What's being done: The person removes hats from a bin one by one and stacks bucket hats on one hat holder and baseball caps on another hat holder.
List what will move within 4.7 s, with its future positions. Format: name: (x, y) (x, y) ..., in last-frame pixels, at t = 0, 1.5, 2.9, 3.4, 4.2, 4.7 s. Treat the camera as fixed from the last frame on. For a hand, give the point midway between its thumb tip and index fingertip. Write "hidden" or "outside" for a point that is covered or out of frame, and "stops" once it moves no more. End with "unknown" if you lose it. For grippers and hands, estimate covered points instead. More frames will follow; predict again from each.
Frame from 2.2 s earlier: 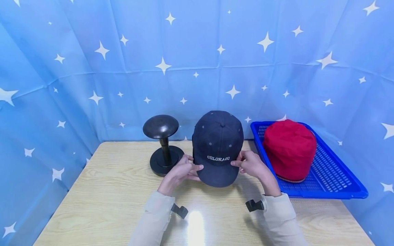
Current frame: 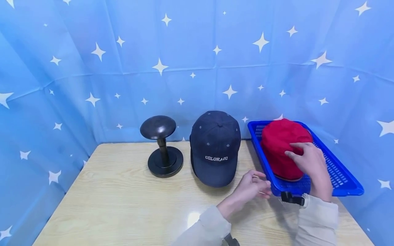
red bucket hat: (286, 148) (311, 147) (288, 160) (288, 141) (188, 124) (160, 132)
left hand: (273, 181) (280, 183) (265, 167) (262, 155) (168, 142) (141, 140)
right hand: (295, 149) (359, 133) (328, 156) (330, 137) (222, 129) (193, 132)

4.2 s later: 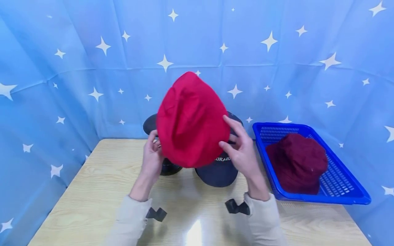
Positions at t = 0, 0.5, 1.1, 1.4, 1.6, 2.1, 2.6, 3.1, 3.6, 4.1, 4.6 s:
red bucket hat: (192, 122) (163, 129) (161, 136) (160, 137) (161, 139) (162, 140) stops
left hand: (171, 141) (143, 138) (143, 136) (142, 139) (142, 142) (146, 145) (147, 146) (145, 148) (136, 143) (163, 137) (230, 165)
right hand: (226, 129) (196, 131) (188, 143) (186, 148) (186, 151) (184, 153) (183, 158) (182, 159) (183, 161) (218, 143) (288, 138)

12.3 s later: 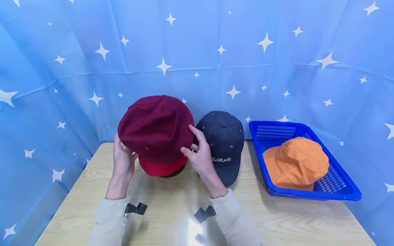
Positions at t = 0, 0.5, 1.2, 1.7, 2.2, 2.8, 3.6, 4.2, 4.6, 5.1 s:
maroon bucket hat: (156, 128) (159, 133) (161, 136) (164, 141) (163, 143) stops
left hand: (136, 136) (137, 137) (140, 137) (143, 145) (145, 146) (136, 138) (223, 166) (270, 181) (273, 182) (272, 183)
right hand: (190, 136) (188, 140) (188, 145) (188, 152) (187, 154) (186, 155) (290, 138) (306, 155) (312, 148) (332, 136)

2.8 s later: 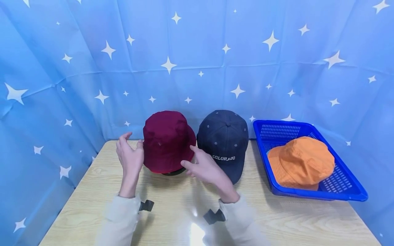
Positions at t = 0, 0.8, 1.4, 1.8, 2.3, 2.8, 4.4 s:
orange bucket hat: (302, 163) (302, 163) (297, 164) (297, 163) (304, 156) (311, 156) (298, 165)
left hand: (141, 137) (228, 165) (274, 180) (277, 182) (276, 183) (275, 181) (272, 171)
right hand: (190, 153) (295, 137) (311, 155) (317, 148) (338, 136) (351, 130) unknown

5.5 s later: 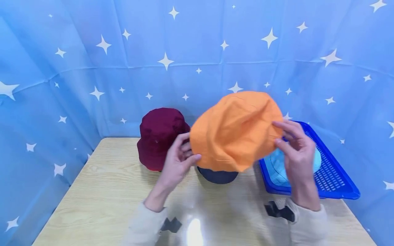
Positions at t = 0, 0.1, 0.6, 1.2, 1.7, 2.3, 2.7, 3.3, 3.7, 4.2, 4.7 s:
orange bucket hat: (237, 132) (218, 126) (169, 118) (159, 121) (162, 127) (162, 127) (163, 132) stops
left hand: (203, 145) (189, 142) (142, 132) (137, 131) (139, 131) (141, 132) (145, 137) (148, 142) (145, 140) (143, 142) (137, 134)
right hand: (279, 128) (261, 126) (209, 122) (190, 125) (191, 129) (191, 134) (189, 141) (189, 144) (189, 146) (187, 148) (194, 146)

